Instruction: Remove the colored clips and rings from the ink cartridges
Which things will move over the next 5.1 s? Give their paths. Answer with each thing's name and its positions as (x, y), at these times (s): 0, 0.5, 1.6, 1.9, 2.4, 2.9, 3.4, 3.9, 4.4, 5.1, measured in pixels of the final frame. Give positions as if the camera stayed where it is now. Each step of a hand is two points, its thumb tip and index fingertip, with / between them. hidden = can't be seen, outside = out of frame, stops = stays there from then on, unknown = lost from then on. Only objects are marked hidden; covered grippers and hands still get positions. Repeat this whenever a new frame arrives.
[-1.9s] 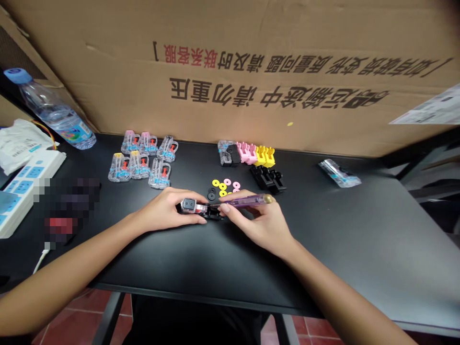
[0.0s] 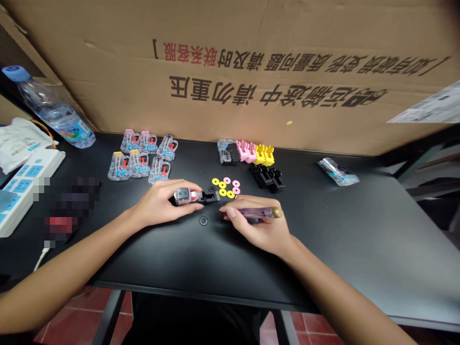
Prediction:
purple screwdriver: (253, 213) (235, 217) (224, 213) (224, 213) (225, 216) (238, 219) (237, 217) (259, 193) (276, 176) (264, 181)
clear ink cartridge: (187, 196) (173, 175) (199, 190) (199, 189) (197, 186) (206, 206) (207, 206) (185, 173) (186, 179) (183, 157)
black plastic clip: (209, 196) (198, 172) (207, 203) (205, 204) (204, 204) (214, 197) (223, 189) (232, 182) (255, 176) hidden
left hand: (201, 205)/(201, 191) (189, 182)/(183, 165) (202, 202)/(200, 193) (201, 201)/(201, 191) (200, 198)/(199, 191) (200, 207)/(209, 201) (199, 207)/(210, 200) (188, 183)/(184, 157) (191, 192)/(195, 176) (191, 196)/(195, 169)
right hand: (226, 206)/(221, 215) (217, 214)/(215, 222) (220, 207)/(209, 206) (222, 207)/(208, 206) (214, 211)/(208, 204) (215, 203)/(215, 205) (216, 203)/(215, 204) (242, 182)/(242, 189) (261, 176)/(269, 182) (251, 174)/(249, 178)

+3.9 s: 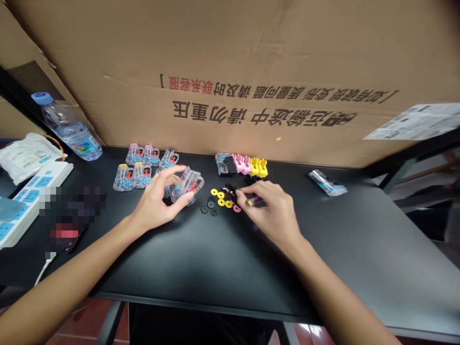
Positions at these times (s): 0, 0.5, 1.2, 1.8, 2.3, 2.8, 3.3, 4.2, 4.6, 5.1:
purple screwdriver: (254, 202) (270, 187) (259, 191) (254, 194) (253, 195) (234, 187) (203, 214) (219, 229) (232, 222) (226, 229)
clear ink cartridge: (187, 184) (187, 189) (185, 169) (187, 162) stops
clear ink cartridge: (222, 163) (222, 163) (222, 163) (222, 163) (222, 163) (220, 164) (190, 187) (187, 196) (188, 195) (185, 193)
black plastic clip: (230, 193) (251, 187) hidden hidden hidden hidden (248, 188) stops
black plastic clip: (230, 166) (230, 166) (230, 166) (230, 166) (230, 166) (226, 165) (197, 191) (195, 200) (196, 199) (194, 197)
left hand: (189, 193)/(186, 169) (192, 202)/(196, 186) (192, 206)/(195, 180) (184, 195)/(185, 178) (182, 195)/(183, 182) (184, 192)/(184, 175) (190, 197)/(192, 171) (189, 210)/(196, 189) (190, 209)/(196, 188) (188, 205)/(193, 184)
right hand: (238, 192)/(239, 199) (256, 187)/(264, 192) (247, 185)/(246, 188) (244, 189)/(242, 192) (243, 189)/(240, 192) (218, 190)/(221, 174) (189, 221)/(185, 202) (208, 223)/(201, 219) (218, 215)/(217, 219) (212, 223)/(207, 223)

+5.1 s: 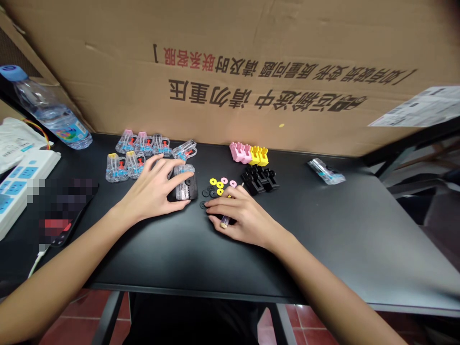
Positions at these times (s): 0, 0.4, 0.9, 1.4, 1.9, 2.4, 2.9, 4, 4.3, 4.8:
purple screwdriver: (226, 219) (231, 216) (243, 225) (243, 222) (235, 218) (237, 214) (237, 213) (246, 195) stops
clear ink cartridge: (183, 183) (188, 187) (191, 193) (181, 206) (184, 213) (186, 213) (184, 212) (191, 208) stops
black plastic clip: (193, 187) (198, 192) (205, 194) (207, 212) (205, 219) (209, 217) (208, 215) (214, 217) (212, 215) (211, 212)
left hand: (186, 196)/(192, 174) (193, 203)/(196, 177) (194, 206)/(201, 180) (200, 221)/(192, 211) (199, 227)/(193, 215) (200, 226)/(203, 210) (200, 225)/(201, 211) (202, 225)/(206, 207) (203, 224)/(206, 206) (203, 222)/(208, 203)
right hand: (212, 214)/(206, 214) (211, 210)/(207, 198) (221, 209)/(211, 195) (215, 217)/(215, 207) (210, 217)/(206, 205) (214, 209)/(212, 199) (216, 207)/(212, 199) (222, 191)/(222, 207) (218, 196)/(219, 210) (220, 190)/(214, 204)

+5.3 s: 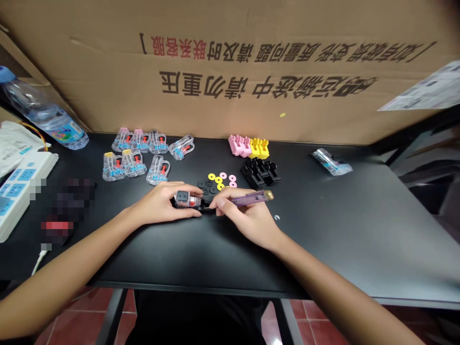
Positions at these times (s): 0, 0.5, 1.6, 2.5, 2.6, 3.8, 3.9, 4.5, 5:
purple screwdriver: (246, 199) (244, 201) (241, 206) (248, 191) (236, 201) (272, 175) (272, 175) (230, 206) (227, 204)
clear ink cartridge: (187, 200) (186, 202) (187, 202) (174, 180) (171, 177) (181, 170) (182, 169) (195, 184) (196, 182)
black plastic clip: (206, 207) (204, 207) (203, 206) (198, 182) (196, 178) (198, 177) (198, 176) (203, 196) (203, 197)
left hand: (199, 214)/(204, 194) (199, 215)/(205, 200) (200, 215)/(205, 200) (190, 190)/(184, 171) (187, 185)/(179, 165) (186, 183)/(181, 176) (187, 183)/(180, 178) (198, 200)/(194, 186) (198, 197)/(197, 189)
right hand: (215, 199)/(213, 211) (212, 201)/(209, 213) (211, 202)/(205, 214) (218, 192)/(219, 197) (210, 201)/(213, 210) (256, 160)/(257, 185) (255, 161)/(254, 184) (214, 198)/(207, 192) (218, 198)/(206, 197)

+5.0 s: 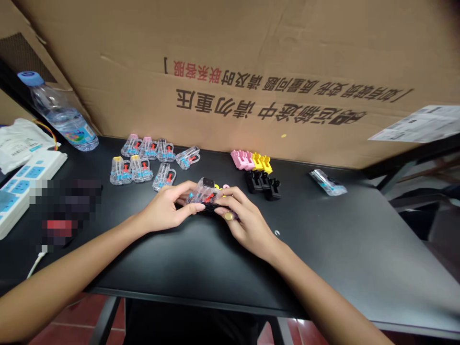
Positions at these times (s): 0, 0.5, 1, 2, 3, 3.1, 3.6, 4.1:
purple screwdriver: (231, 216) (236, 216) (256, 187) (283, 183) (362, 172) (354, 170) (303, 181) (309, 184)
clear ink cartridge: (203, 193) (201, 192) (194, 200) (189, 184) (185, 189) (185, 187) (181, 180) (183, 177)
black plastic clip: (209, 207) (211, 209) (241, 183) (245, 182) stops
left hand: (205, 207)/(204, 199) (201, 202)/(203, 192) (194, 203)/(194, 198) (187, 185)/(191, 158) (191, 196)/(193, 187) (189, 194)/(192, 185) (186, 189)/(188, 176) (201, 213)/(202, 187)
right hand: (223, 209)/(212, 208) (225, 210)/(215, 207) (245, 183)/(246, 183) (272, 179)/(278, 194) (353, 161)/(322, 168) (331, 163)/(319, 169) (295, 174)/(294, 172) (205, 230)/(201, 195)

